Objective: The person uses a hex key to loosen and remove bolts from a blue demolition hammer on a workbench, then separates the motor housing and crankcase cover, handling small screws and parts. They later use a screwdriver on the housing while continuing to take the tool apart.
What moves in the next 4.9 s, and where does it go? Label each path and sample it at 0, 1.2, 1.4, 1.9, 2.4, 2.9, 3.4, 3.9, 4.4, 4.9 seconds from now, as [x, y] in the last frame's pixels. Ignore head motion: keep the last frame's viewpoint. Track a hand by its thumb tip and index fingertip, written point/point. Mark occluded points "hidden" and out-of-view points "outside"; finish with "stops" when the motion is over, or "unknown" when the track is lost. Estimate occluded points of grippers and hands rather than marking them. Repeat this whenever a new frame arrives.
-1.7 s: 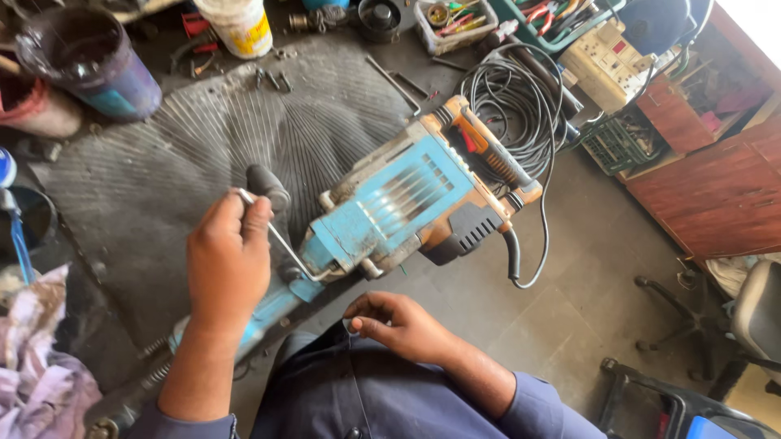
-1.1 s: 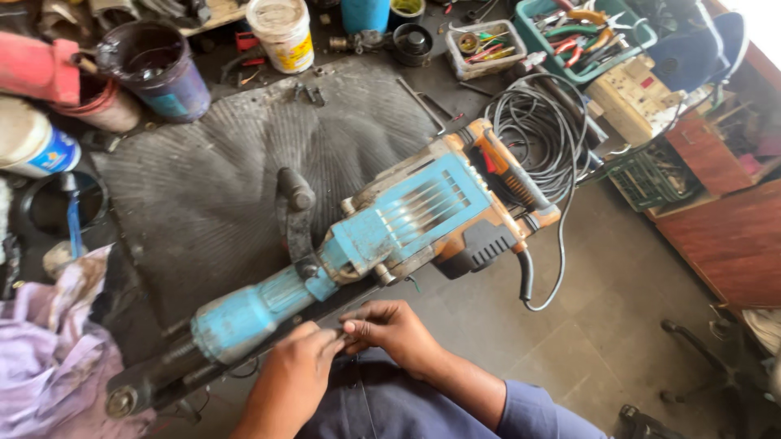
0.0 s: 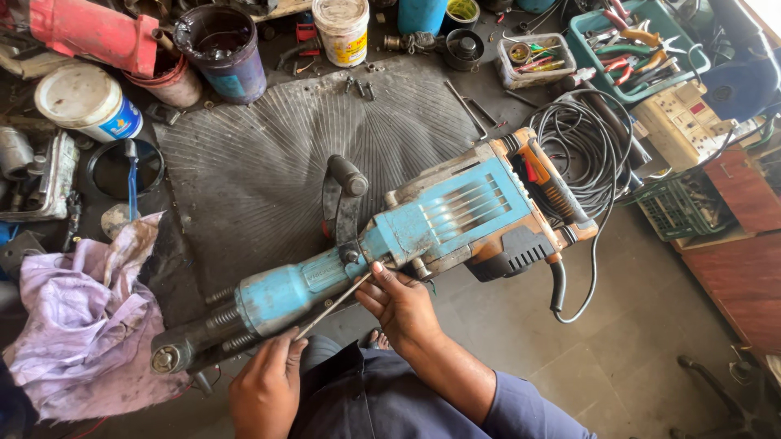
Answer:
left hand: [302, 341]/[292, 329] [293, 332]/[290, 340] [293, 337]/[309, 347] [291, 325]/[292, 336] [308, 346]/[297, 334] [299, 334]/[316, 339] [295, 336]/[297, 320] [304, 341]/[298, 330] [312, 351]/[301, 323] [307, 346]/[300, 319]
right hand: [381, 266]/[370, 270] [356, 284]/[345, 290] [358, 288]/[349, 295] [357, 282]/[349, 291] [361, 279]/[353, 289] [360, 282]/[350, 289] [364, 280]/[356, 288] [367, 276]/[357, 286] [366, 278]/[357, 286] [363, 282]/[355, 288]

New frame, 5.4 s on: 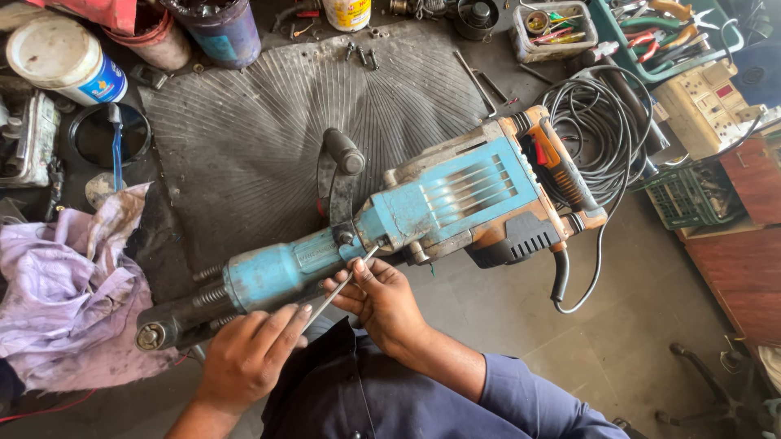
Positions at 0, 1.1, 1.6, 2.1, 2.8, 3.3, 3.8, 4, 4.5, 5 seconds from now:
long silver hex key: [336, 291] [332, 288] [329, 290] [324, 275] [349, 275] [351, 262] [352, 267] [343, 277] [329, 288] [334, 292]
left hand: [303, 334]/[302, 305] [285, 322]/[283, 296] [293, 328]/[293, 301] [275, 303]/[283, 309] [304, 300]/[307, 307] [312, 297]/[296, 296] [306, 305]/[298, 293] [290, 295]/[301, 304] [278, 319]/[299, 333] [277, 314]/[295, 326]
right hand: [360, 261]/[349, 268] [356, 262]/[349, 267] [355, 261]/[347, 269] [357, 255]/[345, 262] [375, 258]/[363, 256] [372, 248]/[363, 249] [366, 252]/[359, 254] [362, 263]/[356, 262] [349, 268]/[342, 269] [350, 270]/[342, 269]

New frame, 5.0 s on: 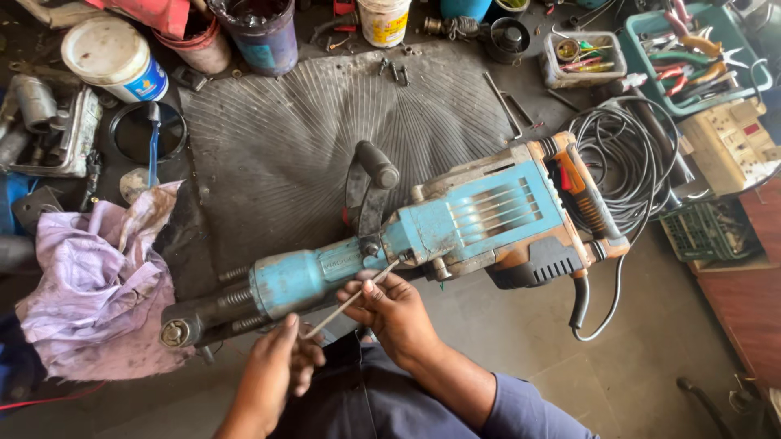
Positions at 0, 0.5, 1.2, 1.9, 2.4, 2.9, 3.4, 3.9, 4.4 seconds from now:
long silver hex key: [349, 301] [354, 294] [355, 283] [357, 279] [369, 270] [308, 292] [244, 199] [264, 195] [264, 195]
blue and orange demolition hammer motor body: [500, 215] [500, 215] [500, 215] [500, 215] [500, 215] [500, 215] [500, 215] [504, 241] [496, 237]
blue hammer barrel with side handle: [293, 280] [293, 280] [293, 280] [293, 280] [293, 280] [293, 280] [293, 280] [344, 275] [327, 293]
left hand: [293, 319]/[309, 332] [329, 341]/[322, 309] [334, 297]/[324, 296] [340, 298]/[329, 290] [351, 288]/[338, 280] [295, 301]/[284, 292] [247, 252]/[244, 226] [363, 318]/[343, 261] [352, 315]/[341, 274]
right hand: [368, 281]/[360, 279] [362, 276]/[358, 283] [368, 268]/[364, 270] [371, 265]/[365, 268] [406, 272]/[405, 254] [401, 274]/[395, 267] [431, 79]/[435, 58] [576, 155]/[591, 168] [578, 153]/[587, 168]

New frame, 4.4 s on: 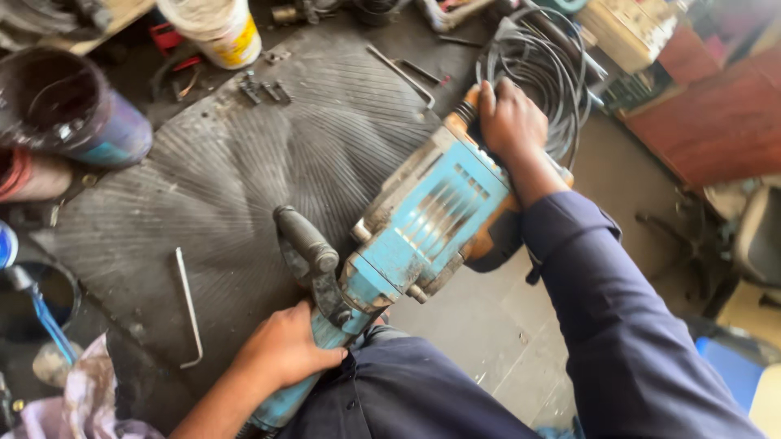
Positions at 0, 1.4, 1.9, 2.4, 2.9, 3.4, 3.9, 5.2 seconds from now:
blue and orange demolition hammer motor body: [442, 210] [454, 215] [459, 223] [464, 225] [452, 219] [435, 206] stops
blue hammer barrel with side handle: [307, 360] [237, 405] [160, 384] [115, 348] [93, 366] stops
small dark metal piston: hidden hidden [330, 324] [330, 324] [330, 324] [312, 319] [317, 308] [338, 305]
left hand: [342, 354]/[313, 314] [236, 423]/[219, 386] [192, 389]/[152, 365] [149, 347]/[63, 344] [262, 354]/[221, 331] [322, 335]/[297, 313] [329, 325]/[304, 301] [344, 324]/[321, 296]
right hand: [484, 85]/[497, 95] [491, 91]/[501, 99] [496, 92]/[506, 103] [496, 93]/[504, 104] [486, 92]/[496, 100] [480, 87]/[487, 86] [451, 275]/[447, 270] [381, 327]/[359, 311]

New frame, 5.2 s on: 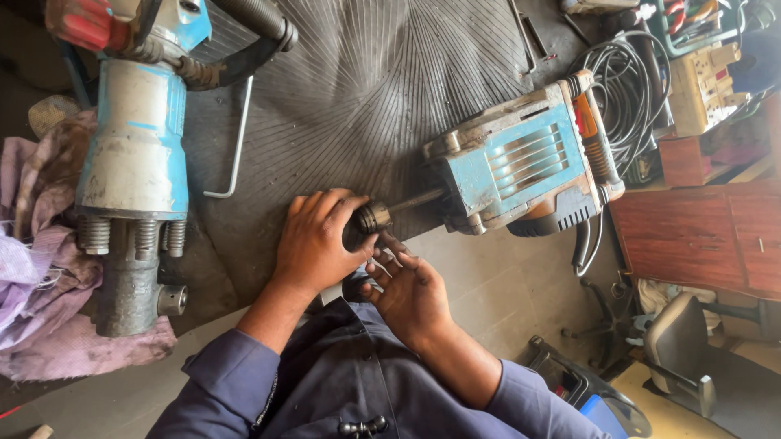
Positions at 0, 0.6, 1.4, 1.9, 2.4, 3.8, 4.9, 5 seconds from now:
blue and orange demolition hammer motor body: [527, 162] [527, 162] [527, 162] [527, 162] [527, 162] [527, 162] [527, 162] [506, 165]
small dark metal piston: [372, 217] [369, 214] [364, 214] [364, 214] [302, 227] [400, 76] outside outside
short metal piston pin: hidden hidden [356, 190] [326, 181] [343, 188] hidden hidden hidden
left hand: [372, 238]/[364, 199] [365, 221]/[355, 182] [355, 172]/[341, 152] [340, 212]/[344, 180] [313, 247]/[299, 212] [405, 95]/[395, 57] [458, 200]/[458, 150] [436, 249]/[418, 210]
right hand: [404, 256]/[381, 235] [409, 250]/[382, 231] [397, 252]/[377, 234] [365, 271]/[385, 220] [358, 242]/[366, 212] [516, 256]/[531, 239] [575, 151]/[600, 116] [572, 137]/[592, 104]

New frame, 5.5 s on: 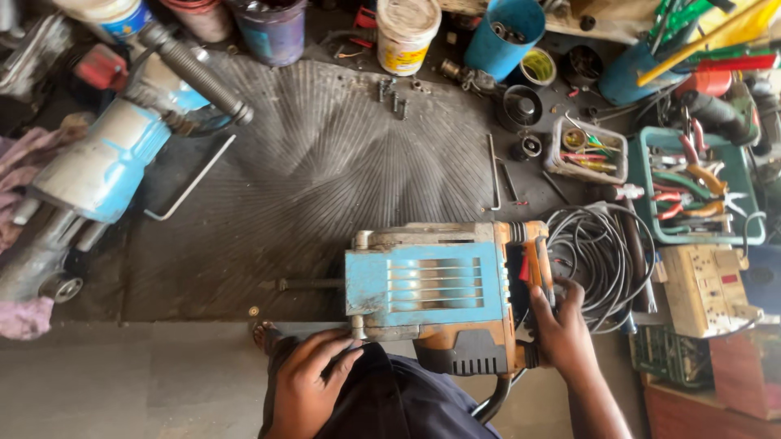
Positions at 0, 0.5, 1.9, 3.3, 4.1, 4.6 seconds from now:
long silver hex key: [195, 179] [195, 179] [195, 179] [195, 179] [215, 175] [237, 175]
blue and orange demolition hammer motor body: [437, 288] [438, 286] [454, 229] [437, 260] stops
left hand: [357, 355]/[346, 337] [355, 337]/[345, 314] [366, 281]/[303, 186] [241, 287]/[235, 263] [193, 199]/[203, 202] [207, 216]/[234, 202]
right hand: [537, 292]/[559, 281] [584, 342]/[561, 301] [635, 143]/[613, 154] [411, 362]/[420, 319] [416, 367]/[438, 318] [415, 370]/[427, 346]

